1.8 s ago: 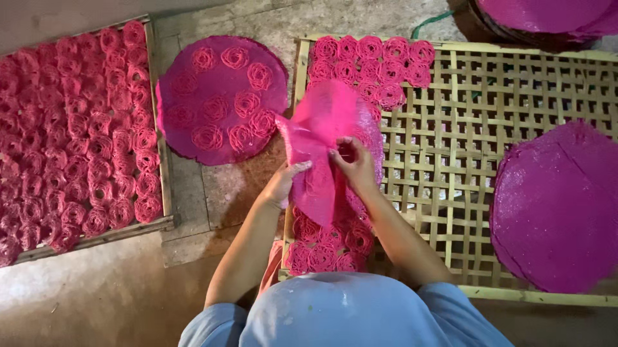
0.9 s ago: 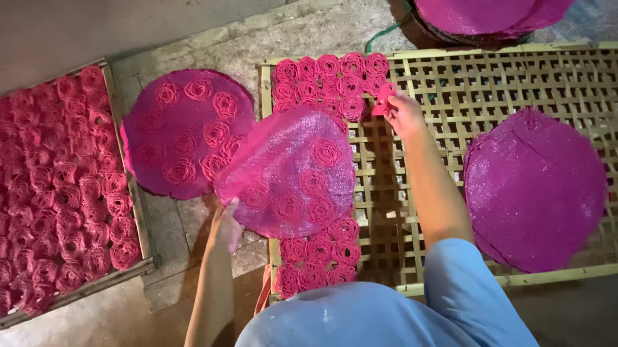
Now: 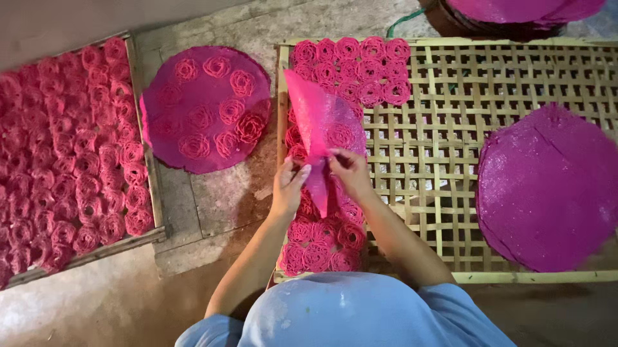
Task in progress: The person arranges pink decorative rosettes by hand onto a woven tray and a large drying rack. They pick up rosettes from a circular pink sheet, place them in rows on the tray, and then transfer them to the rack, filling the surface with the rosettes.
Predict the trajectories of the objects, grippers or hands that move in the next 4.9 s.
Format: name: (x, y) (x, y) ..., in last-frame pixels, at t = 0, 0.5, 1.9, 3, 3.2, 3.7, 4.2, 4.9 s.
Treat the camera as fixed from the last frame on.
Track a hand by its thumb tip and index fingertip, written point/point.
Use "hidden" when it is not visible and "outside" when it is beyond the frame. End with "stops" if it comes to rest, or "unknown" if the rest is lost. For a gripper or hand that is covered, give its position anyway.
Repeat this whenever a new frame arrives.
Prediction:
round pink sheet: (324, 135) (297, 151) (281, 140) (287, 139) (284, 142) (284, 136) (280, 142) (279, 141)
pink rosette: (328, 162) (373, 114) stops
pink rosette: (297, 189) (296, 187) (397, 115) stops
pink rosette: (324, 166) (323, 166) (297, 158) (288, 168) (285, 167) (288, 159) (367, 127) (365, 143)
pink rosette: (328, 194) (326, 193) (291, 184) hidden hidden hidden hidden (337, 177)
pink rosette: (339, 136) (338, 138) (321, 136) (322, 162) (320, 160) (317, 163) (313, 165) hidden
left hand: (306, 165)/(308, 158) (252, 187)/(250, 185) (256, 193)/(256, 191) (244, 180)/(239, 169) (250, 182)/(237, 184) (269, 175)/(268, 169) (251, 179)/(230, 172) (334, 174)/(339, 166)
right hand: (328, 158)/(325, 152) (381, 108)/(379, 106) (400, 110)/(403, 100) (382, 142)/(376, 141) (343, 160)/(343, 150) (290, 162)/(280, 150) (369, 126)/(373, 118) (370, 137)/(369, 127)

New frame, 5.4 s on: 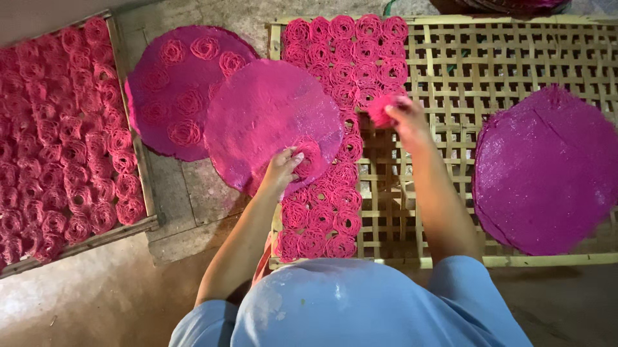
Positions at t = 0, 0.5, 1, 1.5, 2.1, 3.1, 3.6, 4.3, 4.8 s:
round pink sheet: (273, 125) (273, 127) (273, 127) (272, 123) (269, 123) (421, 109) (549, 145) (524, 148) (524, 148)
pink rosette: (382, 110) (368, 119) stops
pink rosette: (307, 159) (326, 166) (390, 124) stops
pink rosette: hidden (304, 150) (304, 150) (302, 153) (361, 112) (366, 134) (368, 145) stops
pink rosette: hidden hidden hidden hidden hidden (239, 113) (215, 112) (317, 143) (395, 148)
left hand: (301, 156)/(304, 150) (316, 162)/(321, 152) (292, 180)/(293, 166) (265, 203)/(261, 193) (255, 194)/(251, 190) (327, 172)/(322, 153) (235, 110)/(221, 104) (314, 163)/(315, 147) (235, 144)/(222, 124)
right hand: (385, 108)/(387, 99) (345, 149)/(344, 142) (403, 118)/(406, 106) (300, 169)/(302, 156) (367, 107)/(364, 108) (473, 115)/(497, 106) (550, 196)/(570, 199) (326, 137)/(317, 138) (396, 145)/(402, 133)

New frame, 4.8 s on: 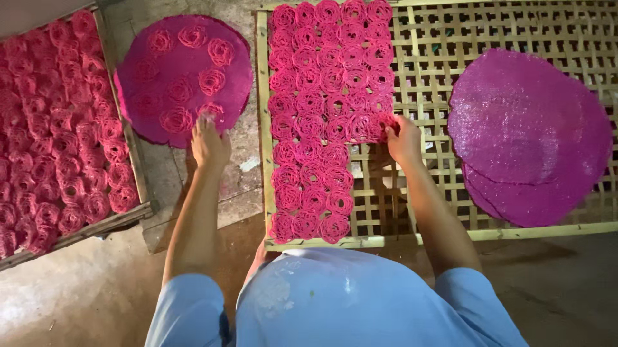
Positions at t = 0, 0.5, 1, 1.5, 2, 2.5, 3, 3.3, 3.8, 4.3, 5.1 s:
pink rosette: (210, 114) (205, 117) (297, 154) (370, 155) (364, 154) (364, 154) (364, 154) (364, 154) hidden hidden hidden
pink rosette: (211, 81) (211, 81) (211, 81) (211, 81) (211, 81) (231, 132) (330, 160) (385, 155) stops
pink rosette: (180, 91) (180, 91) (180, 91) (180, 91) (180, 91) (180, 91) (180, 91) (195, 134) (199, 144) (367, 185) (365, 185)
pink rosette: (177, 120) (177, 120) (177, 120) (177, 120) (177, 120) (177, 120) (177, 120) (179, 132) (182, 149) (185, 165) (335, 202)
left hand: (226, 131)/(213, 112) (211, 113)/(201, 104) (271, 167)/(273, 151) (224, 136)/(224, 125) (223, 147)/(220, 141) (232, 123)/(223, 124) (245, 152)/(242, 139) (200, 134)/(186, 118) (212, 147)/(212, 137) (192, 167)/(178, 148) (248, 197)/(248, 180)
right hand: (386, 126)/(392, 114) (378, 131)/(385, 121) (302, 147)/(299, 144) (367, 156)/(375, 143) (368, 161)/(374, 150) (319, 168)/(321, 160) (334, 160)/(337, 149) (386, 152)/(388, 140) (348, 164)/(354, 155) (369, 182)/(371, 169) (331, 206)/(328, 195)

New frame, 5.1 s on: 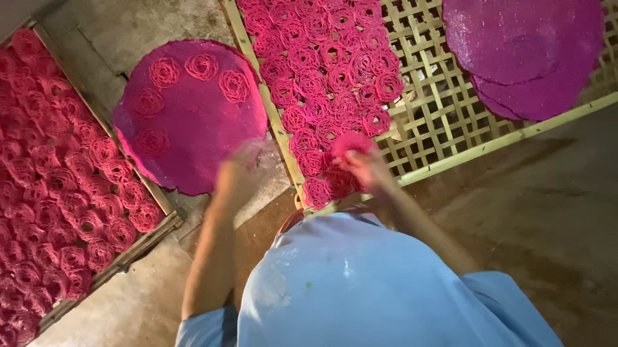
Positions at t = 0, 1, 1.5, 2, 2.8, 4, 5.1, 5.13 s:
pink rosette: (351, 147) (384, 143) (385, 146) hidden hidden hidden hidden hidden
pink rosette: (151, 144) (178, 154) (397, 175) (392, 169) hidden hidden hidden hidden
pink rosette: (234, 86) (234, 86) (234, 86) (234, 86) (312, 125) hidden hidden hidden
pink rosette: (201, 67) (201, 67) (201, 67) (201, 67) (201, 67) (309, 125) hidden hidden
pink rosette: (164, 72) (164, 72) (164, 72) (164, 72) (164, 72) (164, 72) (152, 73) (151, 72)
left hand: (268, 167)/(261, 150) (183, 151)/(183, 141) (262, 144)/(263, 134) (213, 84)/(202, 68) (307, 127)/(308, 111) (300, 128)/(299, 113) (154, 70)/(130, 66) (155, 70)/(135, 67)
right hand: (349, 153)/(343, 144) (378, 151)/(377, 137) (394, 176)/(392, 162) (398, 168)/(396, 156) (334, 109)/(319, 114) (339, 128)/(327, 126) (400, 124)/(404, 112) (395, 123)/(398, 111)

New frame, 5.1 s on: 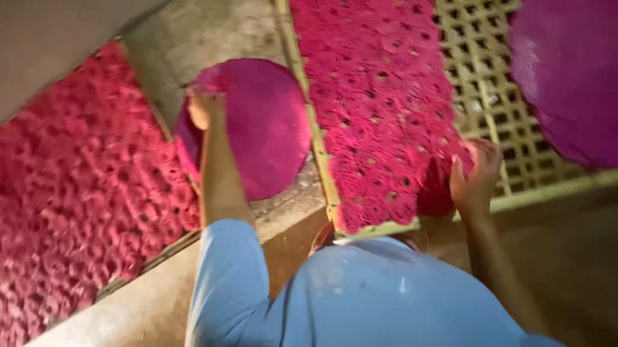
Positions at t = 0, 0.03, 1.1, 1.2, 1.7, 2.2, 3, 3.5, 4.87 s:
round pink sheet: (244, 129) (244, 129) (244, 129) (244, 129) (243, 127) (273, 121) (304, 106) (340, 124) outside
dark red round mesh sheet: hidden hidden hidden hidden hidden (230, 92) (230, 92) (230, 92) (231, 112)
pink rosette: (214, 87) (214, 85) (468, 205) (470, 205) hidden hidden hidden hidden hidden
pink rosette: hidden hidden (203, 122) (203, 122) (207, 97) (306, 88) outside outside outside
left hand: (216, 84)/(197, 79) (218, 84)/(201, 81) (203, 111)/(174, 112) (201, 110)/(169, 111) (214, 99)/(207, 91) (319, 99)/(294, 75) (303, 114)/(283, 96) (306, 130)/(282, 115) (267, 67)/(259, 63)
right hand: (453, 157)/(460, 145) (447, 155)/(453, 143) (464, 205)/(466, 190) (468, 204)/(470, 189) (417, 150)/(409, 138) (309, 77)/(297, 79) outside outside (574, 37)/(595, 18)

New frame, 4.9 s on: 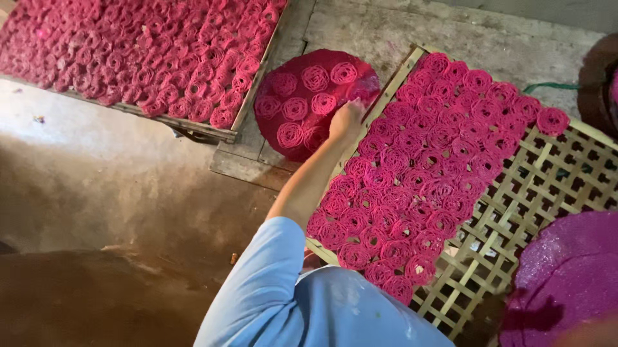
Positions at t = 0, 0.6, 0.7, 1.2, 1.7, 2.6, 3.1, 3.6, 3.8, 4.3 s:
dark red round mesh sheet: (315, 104) (412, 205) (408, 205) (404, 208) (400, 210) (405, 211) (401, 211) (397, 206) (404, 209) (409, 215)
pink rosette: hidden (444, 187) (441, 188) (435, 187) (451, 183) (544, 151) stops
pink rosette: hidden (423, 156) (418, 158) (418, 158) (418, 158) (474, 167) (523, 168) (527, 171) stops
pink rosette: hidden (472, 219) (469, 218) (471, 221) (474, 225) (474, 225) (474, 225) (474, 225) (474, 225) (528, 201)
left hand: (367, 101)/(365, 94) (414, 254)/(430, 237) (408, 210)/(416, 195) (400, 164)/(396, 150) (405, 164)/(396, 154) (464, 168)/(463, 157) (381, 179)/(386, 162) (384, 185)/(376, 174) (392, 183)/(390, 168) (395, 168)/(397, 153)
right hand: (599, 304)/outside (495, 216)/(499, 210) (458, 210)/(461, 200) (431, 199)/(433, 190) (454, 179)/(453, 180) (500, 160)/(486, 162) (531, 167)/(540, 155) (455, 196)/(461, 184) (420, 200)/(420, 191) (525, 196)/(524, 187)

